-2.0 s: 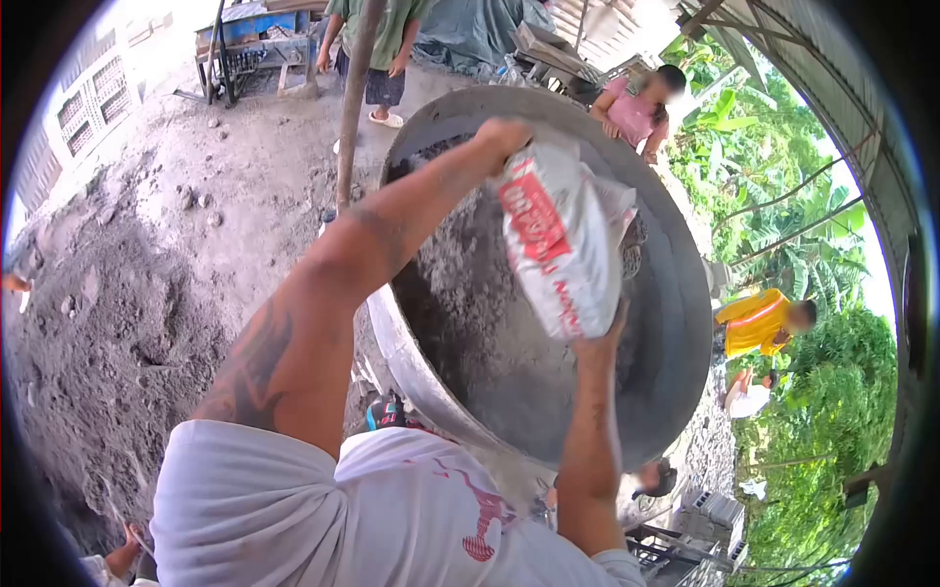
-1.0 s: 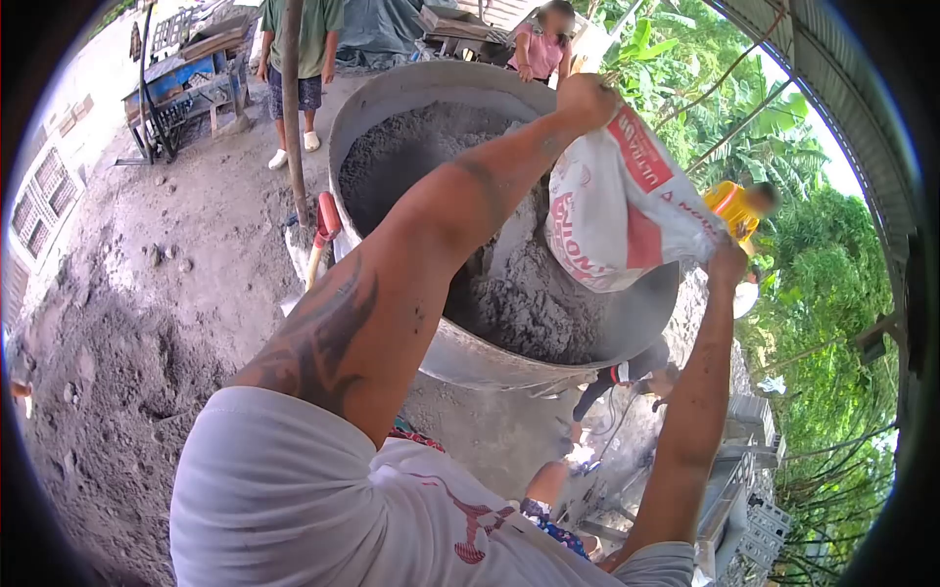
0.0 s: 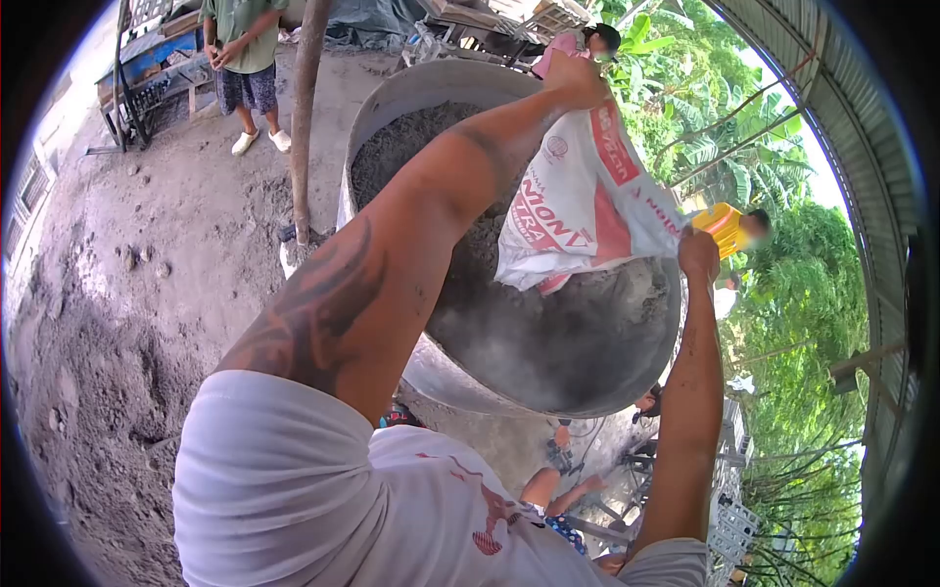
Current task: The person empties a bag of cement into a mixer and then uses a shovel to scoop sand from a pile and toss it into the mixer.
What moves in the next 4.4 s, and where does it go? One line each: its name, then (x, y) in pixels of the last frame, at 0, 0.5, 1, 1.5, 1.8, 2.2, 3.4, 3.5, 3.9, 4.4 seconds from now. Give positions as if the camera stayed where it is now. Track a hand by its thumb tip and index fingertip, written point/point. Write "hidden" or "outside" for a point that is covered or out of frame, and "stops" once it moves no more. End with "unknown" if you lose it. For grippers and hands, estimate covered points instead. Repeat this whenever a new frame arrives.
white and red cement bag: (585, 203) (627, 179) (567, 241) (536, 307) (522, 236) (530, 82) (404, 171) (392, 180) (175, 166) outside
left hand: (607, 83)/(600, 79) (577, 40)/(568, 49) (513, 147)/(509, 141) (515, 197)/(510, 192) (565, 199)/(556, 195) outside unknown
right hand: (694, 226)/(696, 243) (771, 174)/(757, 185) (659, 259)/(662, 263) (614, 345)/(618, 339) (588, 342)/(609, 333) (657, 190)/(659, 205) unknown

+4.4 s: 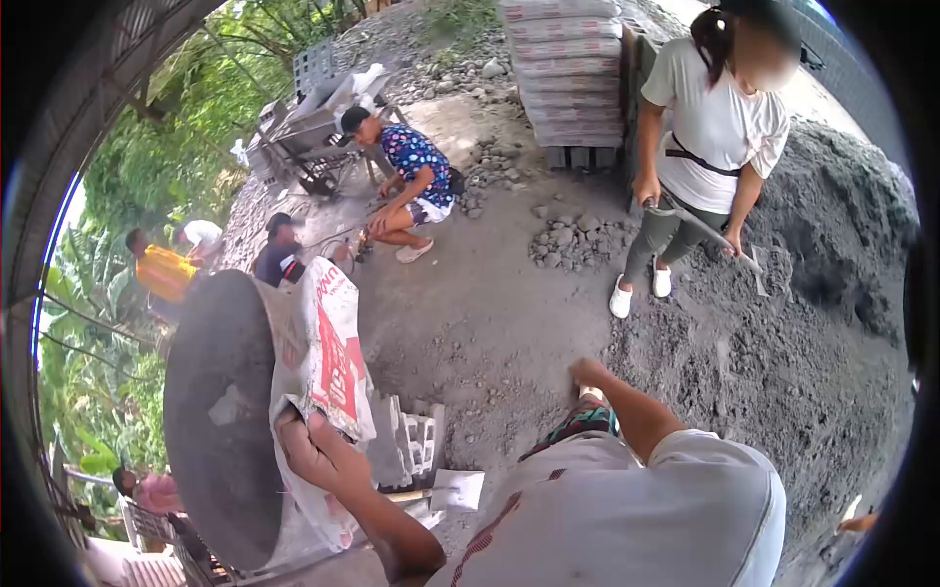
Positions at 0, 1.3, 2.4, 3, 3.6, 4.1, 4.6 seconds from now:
white and red cement bag: (326, 379) (552, 208) stops
wooden shovel with red grip: (411, 496) (411, 496) (419, 527) outside outside (750, 556) (782, 523)
left hand: (313, 415)/(314, 412) (619, 177)/(616, 180) (588, 464)/(590, 462) outside outside outside outside
right hand: (572, 380)/(575, 375) (632, 291)/(625, 297) (365, 580)/(360, 576) outside outside outside outside/(798, 585)

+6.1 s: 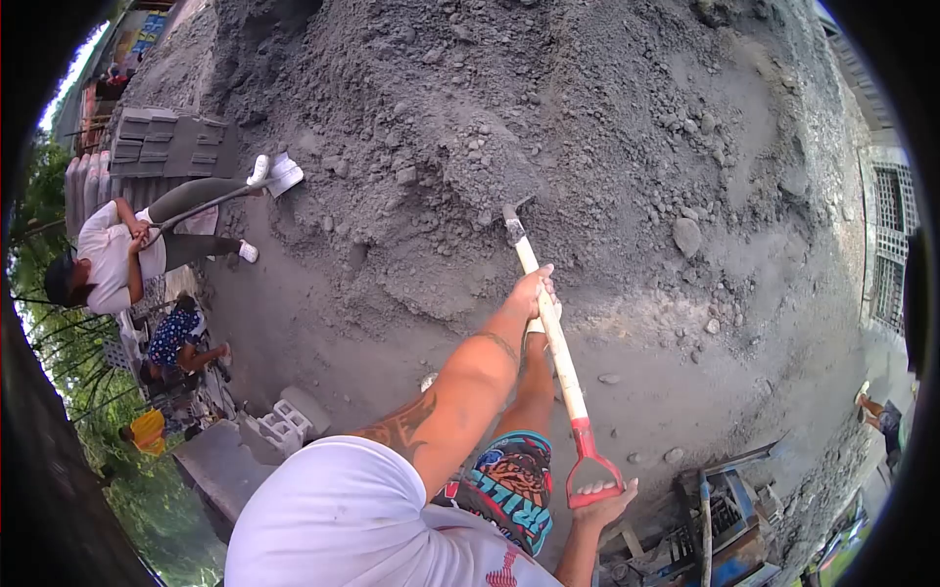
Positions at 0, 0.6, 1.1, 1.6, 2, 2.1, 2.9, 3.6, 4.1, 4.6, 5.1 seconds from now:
wooden shovel with red grip: (549, 320) (466, 410) (207, 493) (247, 554) (401, 537) (427, 550) (345, 419) (438, 206) (519, 263) (608, 370) (599, 386)
left hand: (551, 264)/(547, 276) (454, 380)/(456, 388) (194, 489)/(199, 488) (232, 539)/(236, 533) (413, 472)/(411, 479) (451, 477)/(448, 482) (360, 467)/(357, 457) (456, 291)/(453, 289) (459, 401)/(470, 383) (608, 384)/(600, 356) (615, 350)/(608, 357)
right hand: (632, 483)/(610, 487) (641, 513)/(619, 519) (228, 455)/(240, 457) (296, 564)/(296, 561) outside outside (347, 463)/(359, 462) (468, 268)/(488, 241) (491, 373)/(489, 370) (617, 527)/(604, 526) (620, 542)/(611, 540)

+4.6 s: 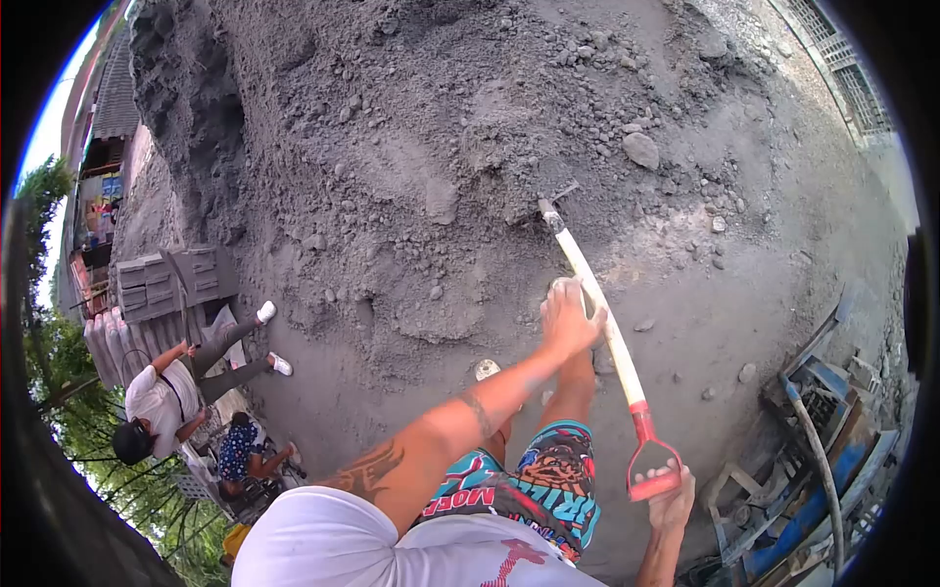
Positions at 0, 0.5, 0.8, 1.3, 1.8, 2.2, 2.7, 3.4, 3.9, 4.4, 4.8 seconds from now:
wooden shovel with red grip: (595, 298) (607, 323) (576, 380) (305, 524) outside (438, 523) (413, 437) (533, 501) (518, 540) (543, 575) (556, 583)
left hand: (602, 312)/(582, 289) (609, 283)/(605, 293) (556, 347)/(558, 359) (289, 524)/(296, 524) outside (389, 484)/(397, 492) (430, 372)/(437, 378) (556, 487)/(556, 488) (507, 487)/(508, 486) (538, 521)/(538, 521) (567, 485)/(565, 495)
right hand: (682, 461)/(668, 466) (705, 480)/(693, 481) (766, 485)/(753, 494) (343, 466)/(356, 461) outside (594, 548)/(596, 534) (509, 574)/(517, 557) outside outside/(598, 580) outside outside

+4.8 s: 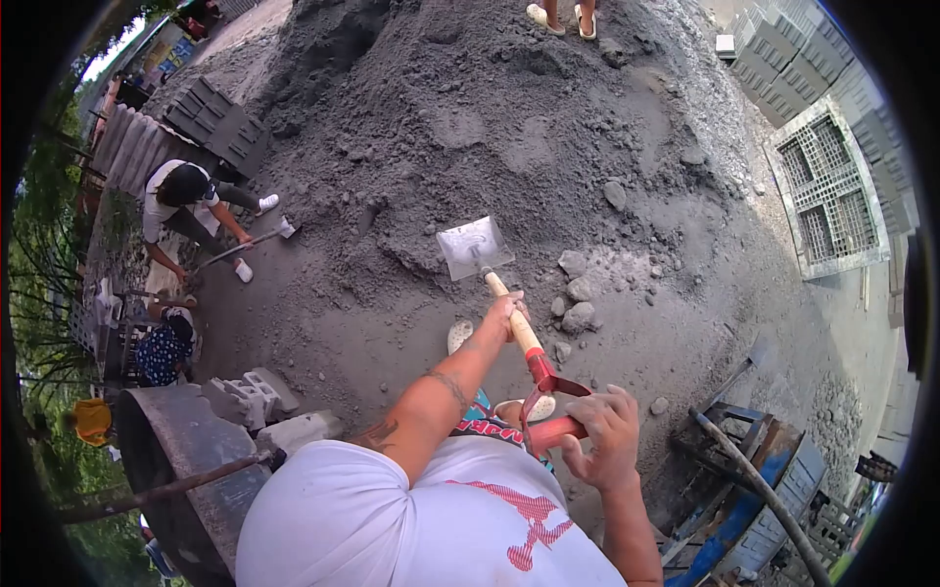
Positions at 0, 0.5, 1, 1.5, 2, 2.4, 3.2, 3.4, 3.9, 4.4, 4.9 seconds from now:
wooden shovel with red grip: (514, 316) (439, 155) (394, 92) (432, 115) (487, 182) (539, 208) (506, 250) (403, 288) (156, 422) (309, 330) (535, 248)
left hand: (521, 289)/(517, 300) (437, 213)/(442, 196) (386, 125)/(383, 123) (423, 153)/(423, 156) (481, 276)/(485, 256) (548, 221)/(537, 205) (482, 226)/(484, 232) (383, 277)/(387, 279) (154, 420)/(160, 415) (299, 312)/(303, 318) (548, 240)/(552, 246)
right hand: (554, 428)/(567, 408) (467, 189)/(469, 200) (386, 103)/(381, 97) (433, 144)/(447, 137) (498, 266)/(497, 269) (596, 284)/(595, 289) (674, 270)/(670, 281) (561, 253)/(560, 264) (182, 375)/(187, 366) (444, 274)/(445, 280) (575, 317)/(577, 337)

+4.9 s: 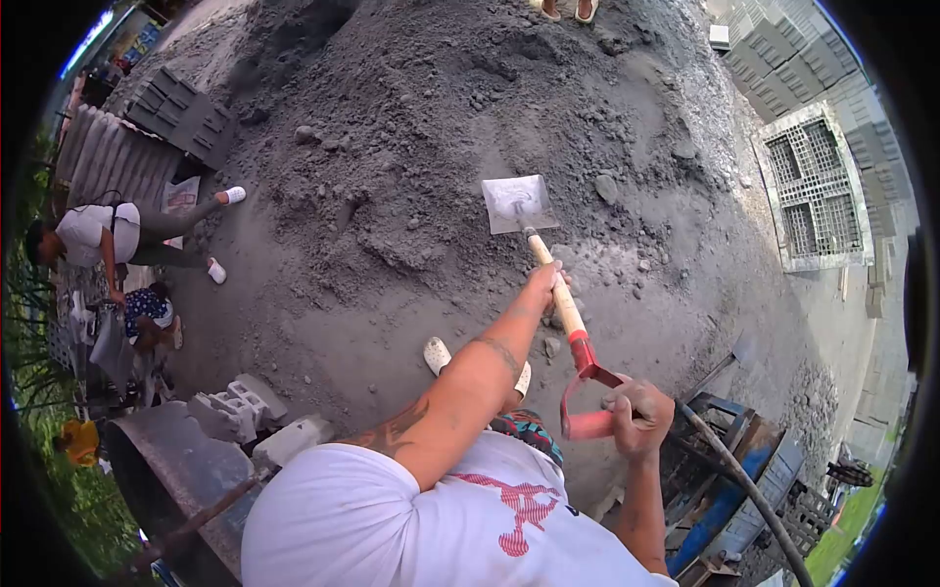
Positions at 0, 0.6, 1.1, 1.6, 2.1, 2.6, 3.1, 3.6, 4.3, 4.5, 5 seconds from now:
wooden shovel with red grip: (557, 286) (455, 147) (468, 95) (486, 174) (560, 213) (567, 263) (483, 295) (164, 451) (440, 370) (517, 345) (401, 158)
left hand: (558, 260)/(561, 266) (441, 211)/(433, 201) (468, 127)/(463, 129) (473, 253)/(473, 248) (582, 273)/(591, 254) (566, 246)/(562, 250) (463, 275)/(464, 280) (155, 440)/(161, 432) (418, 332)/(420, 338) (509, 304)/(505, 307) (413, 186)/(418, 169)
right hand: (620, 396)/(617, 409) (433, 168)/(433, 170) (469, 105)/(472, 102) (483, 252)/(487, 255) (605, 316)/(604, 318) (646, 362)/(641, 362) (652, 340)/(661, 331) (205, 389)/(207, 375) (605, 394)/(600, 374) (636, 464)/(634, 459) (431, 179)/(441, 193)

